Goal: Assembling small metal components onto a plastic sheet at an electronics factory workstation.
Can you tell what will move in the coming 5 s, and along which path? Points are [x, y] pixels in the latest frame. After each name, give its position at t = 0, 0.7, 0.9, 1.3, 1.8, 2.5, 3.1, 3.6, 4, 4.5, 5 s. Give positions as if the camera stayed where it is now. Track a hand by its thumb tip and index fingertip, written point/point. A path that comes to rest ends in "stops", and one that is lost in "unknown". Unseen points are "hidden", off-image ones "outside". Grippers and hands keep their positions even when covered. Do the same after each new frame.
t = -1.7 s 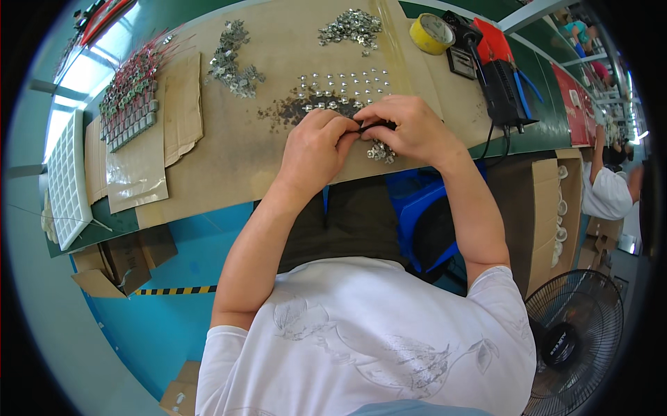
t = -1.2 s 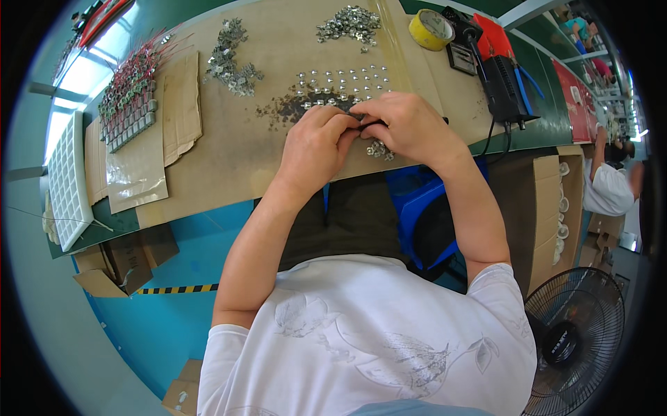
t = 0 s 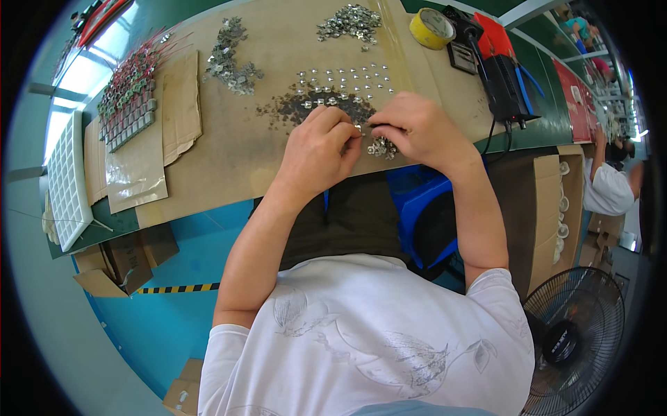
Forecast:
black pen-like tool: [386, 126] [380, 127] [400, 107] [397, 129] [392, 147] [421, 120] [416, 116] [353, 120] [349, 125] stops
left hand: [355, 137]/[354, 132] [336, 119]/[331, 119] [339, 120]/[335, 120] [347, 131]/[345, 126] [355, 139]/[353, 134] [370, 139]/[371, 126] [362, 134]/[363, 127] [317, 130]/[320, 125] [316, 130]/[318, 109] stops
right hand: [377, 135]/[374, 123] [364, 132]/[368, 126] [385, 107]/[389, 103] [383, 123]/[380, 111] [373, 136]/[370, 129] [407, 115]/[400, 100] [401, 117]/[396, 105] [351, 125]/[345, 114] [345, 129]/[343, 119] stops

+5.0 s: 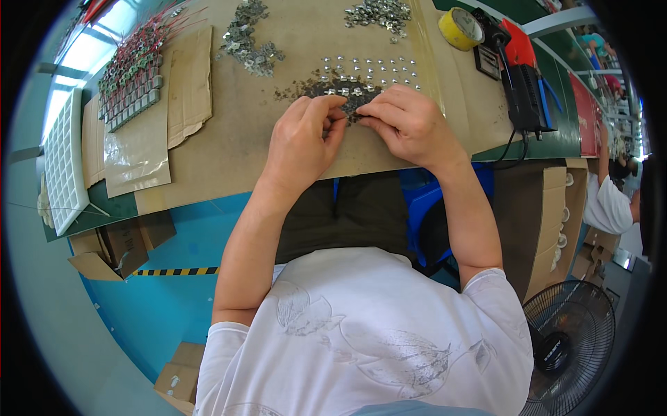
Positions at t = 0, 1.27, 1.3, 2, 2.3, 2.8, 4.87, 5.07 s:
black pen-like tool: [371, 118] [359, 113] [359, 113] [361, 112] [381, 111] [371, 103] [374, 123] [374, 123]
left hand: [337, 118]/[341, 101] [340, 122]/[347, 114] [341, 123]/[348, 114] [341, 120]/[347, 112] [341, 118]/[346, 107] [338, 120]/[338, 115] [346, 126]/[350, 106] [346, 126]/[349, 106]
right hand: [367, 122]/[364, 111] [362, 122]/[361, 113] [362, 121]/[362, 112] [366, 116]/[360, 106] [370, 113]/[369, 104] [358, 106]/[356, 94] [370, 129]/[372, 119] [370, 129]/[372, 118]

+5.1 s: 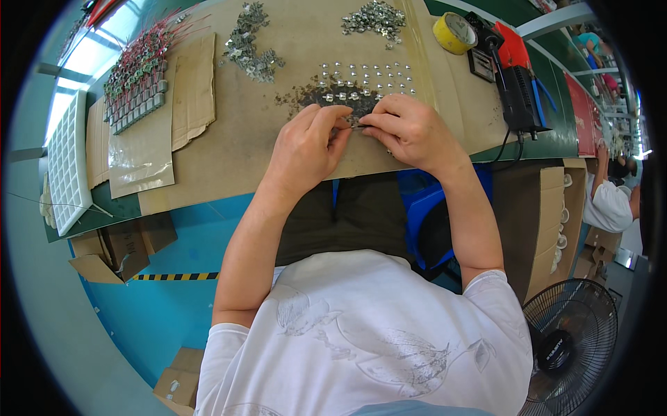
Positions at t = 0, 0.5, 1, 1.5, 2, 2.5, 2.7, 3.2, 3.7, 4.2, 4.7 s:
black pen-like tool: [371, 127] [381, 119] [383, 117] [375, 129] [377, 120] [372, 123] [369, 130] [388, 135] [406, 141] [400, 137] [404, 134]
small silver metal clip: [352, 121] [351, 121] [352, 120] [352, 120] [337, 110] hidden hidden hidden hidden hidden hidden
left hand: [344, 130]/[347, 111] [344, 129]/[346, 111] [346, 129]/[347, 111] [347, 129]/[348, 109] [336, 118]/[332, 101] [327, 113]/[323, 92] [337, 122]/[338, 97] [335, 118]/[335, 103] [336, 119]/[335, 108] stops
right hand: [367, 133]/[370, 122] [367, 133]/[368, 123] [367, 131]/[370, 122] [366, 132]/[368, 123] [365, 123]/[369, 114] [366, 124]/[362, 110] [360, 129]/[357, 118] [381, 116]/[376, 105] [394, 151]/[395, 142] [394, 150]/[394, 143] [390, 143]/[385, 134]

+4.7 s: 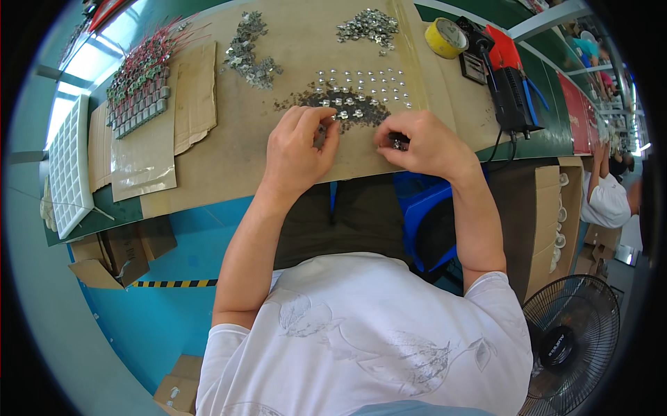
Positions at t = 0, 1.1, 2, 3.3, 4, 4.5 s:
black pen-like tool: [398, 137] [416, 127] [398, 112] [416, 117] [425, 128] [412, 130]
left hand: [332, 125]/[333, 115] [363, 135]/[363, 125] [357, 130]/[353, 123] unknown
right hand: [385, 146]/[381, 138] [384, 128]/[376, 110] [380, 115]/[379, 105] [396, 123]/[398, 119] [402, 135]/[404, 128] [394, 142]/[396, 136]

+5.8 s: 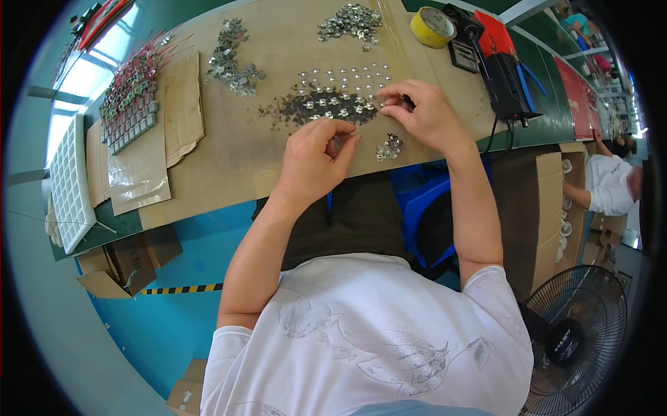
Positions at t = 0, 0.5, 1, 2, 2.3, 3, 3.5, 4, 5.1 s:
black pen-like tool: [407, 101] [423, 108] [432, 111] [410, 114] [399, 126] [400, 133] [403, 128] [402, 122] [409, 136]
left hand: [353, 139]/[349, 130] [354, 139]/[351, 132] [354, 139]/[350, 132] [363, 137]/[368, 121] [363, 138]/[367, 117] [362, 137]/[368, 117] [362, 136]/[367, 118] [364, 136]/[366, 119] [362, 132]/[359, 115]
right hand: [387, 109]/[382, 95] [404, 113]/[398, 102] [407, 117]/[401, 105] [393, 121]/[385, 99] [392, 130]/[388, 118] [388, 137]/[388, 128] [388, 137]/[387, 130] [392, 135]/[386, 133] [390, 129]/[391, 120]

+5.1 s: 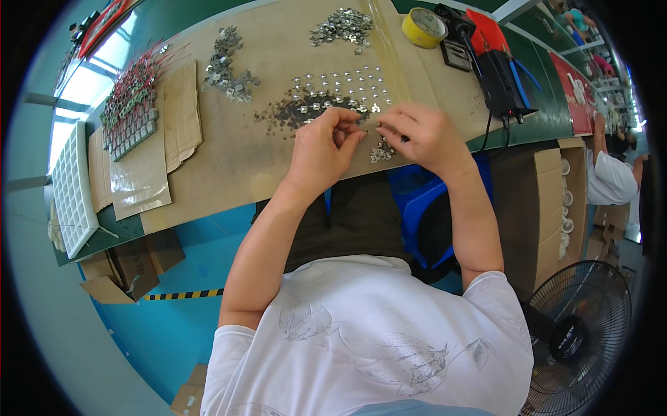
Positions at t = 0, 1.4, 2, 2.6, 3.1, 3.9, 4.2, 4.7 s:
black pen-like tool: [403, 137] [413, 128] [409, 132] [359, 125] [396, 138] [433, 126] [420, 127] [412, 124]
small silver metal clip: hidden hidden [381, 146] [330, 133] [334, 129] [334, 129] [334, 129] hidden
left hand: [357, 134]/[354, 118] [316, 139]/[316, 136] [315, 140]/[313, 137] [316, 140]/[313, 138] [316, 139]/[313, 136] [375, 156]/[375, 148] [371, 152]/[369, 148] [368, 152]/[359, 148]
right hand: [384, 130]/[384, 122] [388, 134]/[393, 131] [388, 142]/[393, 136] [344, 131]/[342, 125] [380, 152]/[376, 141] [412, 132]/[412, 126] [399, 131]/[400, 125] [393, 128]/[392, 121]

